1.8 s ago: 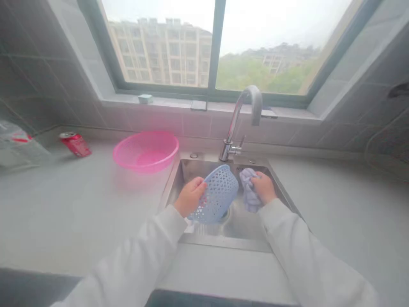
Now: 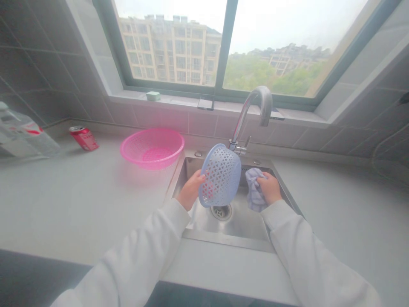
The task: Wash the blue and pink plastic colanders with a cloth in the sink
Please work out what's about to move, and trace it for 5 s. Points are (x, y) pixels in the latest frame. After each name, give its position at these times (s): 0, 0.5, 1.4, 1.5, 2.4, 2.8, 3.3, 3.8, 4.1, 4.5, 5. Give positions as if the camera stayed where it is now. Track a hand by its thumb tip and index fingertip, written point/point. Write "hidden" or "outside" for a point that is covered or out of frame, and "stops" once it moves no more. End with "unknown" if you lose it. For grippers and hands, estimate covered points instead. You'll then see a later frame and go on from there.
blue plastic colander: (220, 176) (210, 204) (220, 196) (220, 194) (216, 198) (215, 192) (219, 182) (223, 193) (217, 200) (214, 211) (220, 200)
lavender cloth: (255, 188) (223, 196) (247, 191) (250, 190) (251, 188) (230, 191) (224, 196) (254, 190) (251, 189) (230, 187) (244, 183)
left hand: (209, 176)/(210, 175) (214, 182)/(215, 194) (217, 186)/(214, 194) (217, 184)/(215, 190) (215, 183)/(211, 188) (217, 183)/(213, 194) (215, 182)/(211, 194) (215, 184)/(218, 180) (215, 192)/(214, 187) (220, 185)/(219, 195) (219, 185)/(217, 189)
right hand: (258, 180)/(255, 177) (229, 205)/(221, 199) (247, 182)/(241, 176) (252, 182)/(247, 178) (254, 180)/(250, 176) (236, 198)/(228, 193) (228, 204)/(221, 201) (254, 181)/(251, 176) (254, 181)/(250, 177) (236, 198)/(229, 191) (244, 186)/(238, 180)

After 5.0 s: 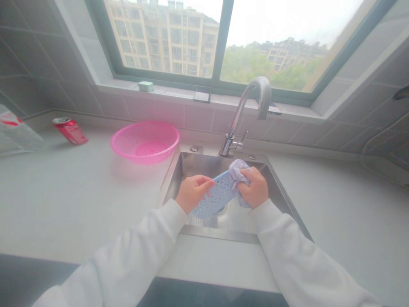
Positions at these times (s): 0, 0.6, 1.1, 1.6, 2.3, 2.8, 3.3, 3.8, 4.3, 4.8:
blue plastic colander: (215, 195) (218, 182) (221, 177) (211, 179) (218, 181) (215, 185) (212, 184) (214, 190) (212, 187) (214, 190)
lavender cloth: (240, 178) (248, 185) (247, 185) (231, 182) (214, 198) (248, 186) (244, 185) (240, 183) (228, 183) (243, 186)
left hand: (215, 180)/(213, 184) (205, 169)/(201, 174) (209, 174)/(209, 176) (211, 176)/(213, 183) (214, 178)/(212, 188) (205, 172)/(210, 174) (207, 171)/(205, 179) (214, 177)/(208, 190) (211, 176)/(206, 188) (213, 179)/(212, 179)
right hand: (240, 181)/(234, 175) (249, 176)/(244, 171) (247, 177)/(243, 172) (232, 190)/(226, 184) (220, 206)/(213, 203) (249, 179)/(246, 175) (247, 178)/(242, 174) (241, 180)/(235, 175) (230, 186)/(224, 180) (245, 178)/(241, 174)

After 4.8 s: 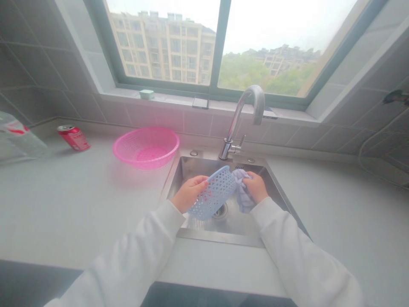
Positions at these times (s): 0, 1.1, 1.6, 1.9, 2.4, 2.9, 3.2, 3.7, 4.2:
lavender cloth: (242, 188) (243, 181) (240, 183) (251, 184) (246, 182) (238, 184) (213, 199) (210, 201) (246, 188)
left hand: (212, 182)/(211, 183) (213, 187)/(203, 194) (211, 184)/(200, 192) (198, 170)/(199, 178) (206, 176)/(204, 184) (211, 181)/(208, 193) (207, 178)/(204, 193) (205, 180)/(208, 195) (214, 184)/(211, 191)
right hand: (244, 181)/(240, 177) (244, 181)/(239, 177) (241, 182)/(236, 177) (252, 177)/(248, 174) (248, 178)/(244, 173) (239, 182)/(233, 177) (219, 204)/(213, 203) (213, 212)/(207, 211) (248, 178)/(244, 176)

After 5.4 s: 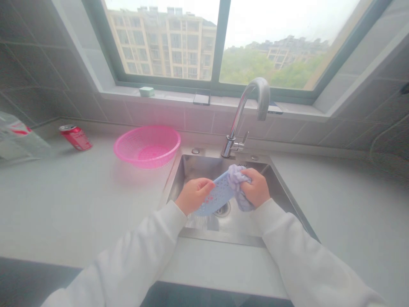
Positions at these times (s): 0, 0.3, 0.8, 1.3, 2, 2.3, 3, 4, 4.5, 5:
blue plastic colander: (217, 194) (221, 186) (220, 192) (211, 195) (210, 190) (218, 190) (213, 185) (215, 189) stops
lavender cloth: (238, 184) (213, 200) (252, 183) (231, 181) (224, 188) (251, 183) (245, 182) (246, 185) (251, 186) (214, 199)
left hand: (217, 182)/(216, 190) (213, 178)/(213, 191) (214, 182)/(210, 186) (208, 178)/(200, 191) (211, 178)/(200, 190) (206, 174)/(206, 181) (207, 173)/(200, 184) (207, 174)/(201, 185) (210, 177)/(204, 182) (212, 176)/(205, 189)
right hand: (241, 180)/(235, 177) (220, 209)/(214, 207) (254, 176)/(249, 171) (231, 191)/(225, 186) (229, 194)/(223, 190) (253, 175)/(248, 171) (247, 178)/(242, 173) (247, 178)/(242, 174) (252, 179)/(250, 175) (220, 207)/(213, 204)

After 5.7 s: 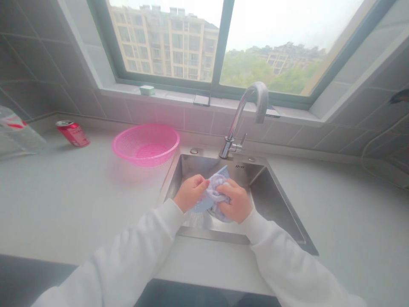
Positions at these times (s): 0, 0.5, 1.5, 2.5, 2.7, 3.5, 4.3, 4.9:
blue plastic colander: (208, 193) (218, 185) (214, 189) stops
lavender cloth: (219, 194) (248, 187) (244, 186) (232, 187) stops
right hand: (220, 199)/(214, 195) (249, 178)/(246, 175) (245, 180)/(240, 175) (234, 191)/(228, 186) stops

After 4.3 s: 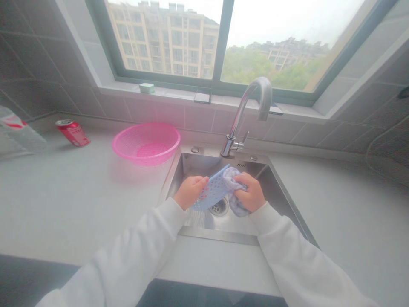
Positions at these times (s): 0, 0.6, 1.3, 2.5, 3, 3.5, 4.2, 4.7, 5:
blue plastic colander: (213, 188) (214, 188) (215, 189) (217, 176) (216, 189) (208, 196) (216, 188) (221, 193) (207, 197)
lavender cloth: (235, 187) (236, 186) (240, 183) (219, 198) (249, 183) (223, 188) (245, 181) (249, 184) (226, 184)
left hand: (213, 176)/(206, 189) (213, 178)/(205, 189) (212, 175)/(206, 189) (213, 176)/(203, 187) (214, 182)/(216, 181) (213, 177)/(205, 188) (211, 176)/(201, 186) (218, 193)/(216, 191) (211, 178)/(205, 187)
right hand: (238, 190)/(231, 186) (238, 188)/(233, 184) (242, 180)/(238, 178) (223, 203)/(215, 199) (253, 177)/(248, 172) (228, 194)/(222, 190) (245, 177)/(242, 173) (250, 177)/(246, 172) (230, 192)/(224, 188)

